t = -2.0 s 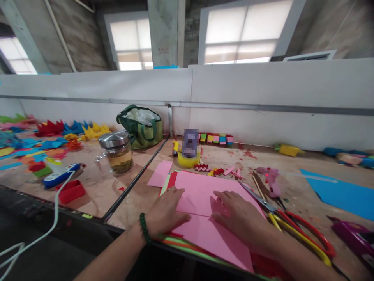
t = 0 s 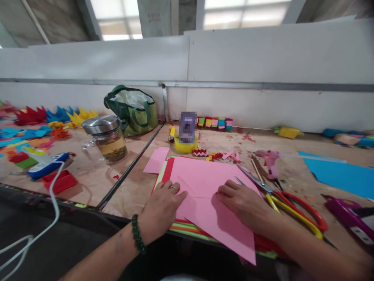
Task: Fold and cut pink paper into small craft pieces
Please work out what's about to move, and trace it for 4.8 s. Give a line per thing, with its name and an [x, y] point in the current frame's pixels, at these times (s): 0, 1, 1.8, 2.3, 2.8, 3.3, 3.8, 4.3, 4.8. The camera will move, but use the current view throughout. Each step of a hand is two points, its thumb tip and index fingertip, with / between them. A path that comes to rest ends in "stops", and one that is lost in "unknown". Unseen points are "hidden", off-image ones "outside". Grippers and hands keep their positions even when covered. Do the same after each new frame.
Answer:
pink origami paper square: [199, 189] [201, 185] [202, 208] [203, 190] [202, 197] [199, 185] [193, 188] [191, 189] [189, 189]
pink paper offcut with slanted edge: [224, 225] [250, 180] [252, 182] stops
left hand: [175, 202]/[187, 197] [190, 195]/[189, 172] [182, 210]/[193, 202] [180, 192]/[183, 180] [175, 203]/[185, 201] [183, 198]/[192, 196] [187, 228]/[187, 207] [183, 225]/[185, 211] [181, 216]/[188, 205]
right hand: [222, 200]/[216, 201] [250, 176]/[258, 172] [224, 204]/[213, 211] [224, 198]/[220, 182] [235, 207]/[222, 207] [223, 202]/[215, 185] [205, 207]/[201, 208] [201, 201]/[203, 204] [198, 198]/[203, 204]

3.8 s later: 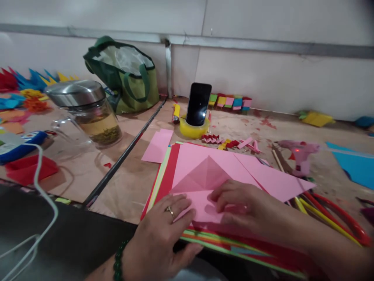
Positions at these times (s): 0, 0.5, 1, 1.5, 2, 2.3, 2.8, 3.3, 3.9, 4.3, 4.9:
pink origami paper square: [206, 187] [202, 187] [200, 186] [200, 187] [200, 186] [202, 187] [203, 188] [204, 188] [201, 191] [208, 195] [210, 191]
left hand: [200, 242]/[199, 213] [194, 235]/[196, 217] [191, 224]/[200, 210] [187, 217]/[200, 210] [188, 224]/[200, 213] [192, 225]/[201, 212] [208, 245]/[210, 214] [201, 245]/[198, 219] [197, 240]/[197, 218] [194, 239]/[194, 219] [209, 233]/[205, 209]
right hand: [222, 214]/[217, 215] [215, 203]/[218, 207] [211, 198]/[218, 207] [213, 199]/[219, 207] [214, 196]/[213, 196] [214, 220]/[203, 215] [238, 225]/[226, 218] [242, 223]/[231, 224] [218, 207]/[220, 214] [262, 205]/[253, 201] [230, 220]/[219, 215]

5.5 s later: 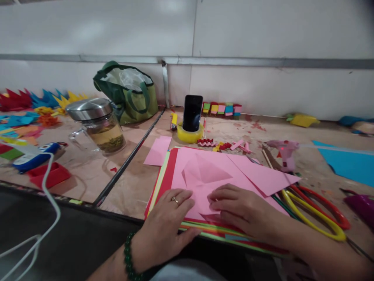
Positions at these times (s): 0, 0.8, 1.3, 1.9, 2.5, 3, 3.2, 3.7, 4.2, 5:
pink origami paper square: [203, 183] [202, 181] [201, 181] [201, 180] [201, 180] [202, 182] [203, 182] [206, 183] [208, 184] [196, 186]
left hand: [198, 228]/[196, 203] [193, 222]/[200, 202] [192, 223]/[199, 204] [189, 226]/[194, 206] [190, 223]/[198, 205] [191, 223]/[199, 205] [191, 224]/[199, 206] [209, 232]/[204, 209] [213, 243]/[207, 206] [202, 234]/[195, 200]
right hand: [218, 212]/[209, 211] [208, 191]/[211, 195] [208, 190]/[211, 194] [208, 191]/[211, 195] [208, 190]/[212, 193] [211, 211]/[204, 209] [228, 206]/[218, 207] [219, 209]/[213, 210] [232, 207]/[217, 204] [210, 218]/[207, 218]

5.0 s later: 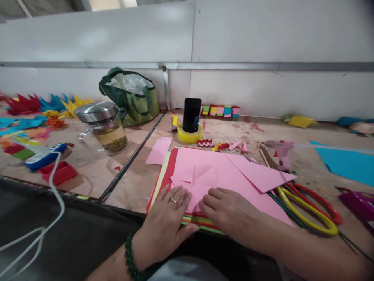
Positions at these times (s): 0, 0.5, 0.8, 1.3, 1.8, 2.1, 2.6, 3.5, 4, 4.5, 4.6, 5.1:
left hand: [200, 227]/[194, 196] [189, 228]/[191, 211] [190, 227]/[194, 205] [192, 232]/[194, 207] [195, 233]/[195, 209] [197, 232]/[196, 212] [197, 234]/[196, 213] [199, 238]/[199, 208] [194, 239]/[197, 211] [187, 213]/[183, 209] [185, 198]/[179, 199] [194, 202]/[191, 186]
right hand: [208, 213]/[205, 213] [200, 193]/[204, 193] [197, 190]/[201, 191] [196, 190]/[200, 190] [197, 189]/[201, 190] [198, 194]/[196, 176] [216, 183]/[208, 171] [205, 195]/[202, 180] [205, 192]/[206, 177] [225, 181]/[212, 168] [221, 185]/[211, 179] [220, 194]/[201, 184]

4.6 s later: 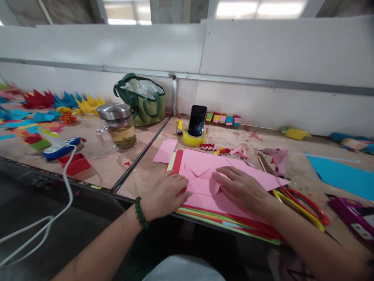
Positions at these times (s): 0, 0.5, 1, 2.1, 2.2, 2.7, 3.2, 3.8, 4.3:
left hand: [191, 193]/[185, 193] [199, 197]/[196, 184] [196, 192]/[193, 183] [194, 194]/[196, 196] [194, 195]/[197, 197] [196, 210]/[199, 202] [193, 207]/[198, 201] [194, 207]/[204, 196] [193, 207]/[202, 200]
right hand: [223, 184]/[214, 178] [222, 192]/[206, 182] [222, 193]/[206, 189] [223, 194]/[209, 183] [222, 196]/[207, 189] [212, 188]/[211, 195] [208, 186]/[211, 190] stops

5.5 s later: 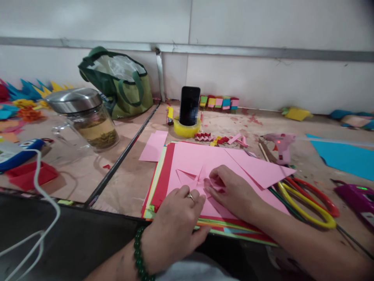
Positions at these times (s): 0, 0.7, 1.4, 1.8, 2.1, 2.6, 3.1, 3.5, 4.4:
pink origami paper square: [196, 181] [200, 181] [211, 187] [211, 184] [210, 184] [208, 183] [205, 181] stops
left hand: [207, 226]/[205, 200] [208, 223]/[205, 205] [215, 201]/[210, 204] [214, 190]/[207, 200] [208, 189]/[202, 194] [204, 190]/[206, 192] [208, 207]/[211, 191] [220, 225]/[212, 191] [219, 224]/[215, 193]
right hand: [211, 184]/[212, 182] [229, 181]/[222, 180] [223, 189]/[220, 190] [223, 194]/[224, 191] [225, 194]/[224, 191] [223, 195]/[228, 189] stops

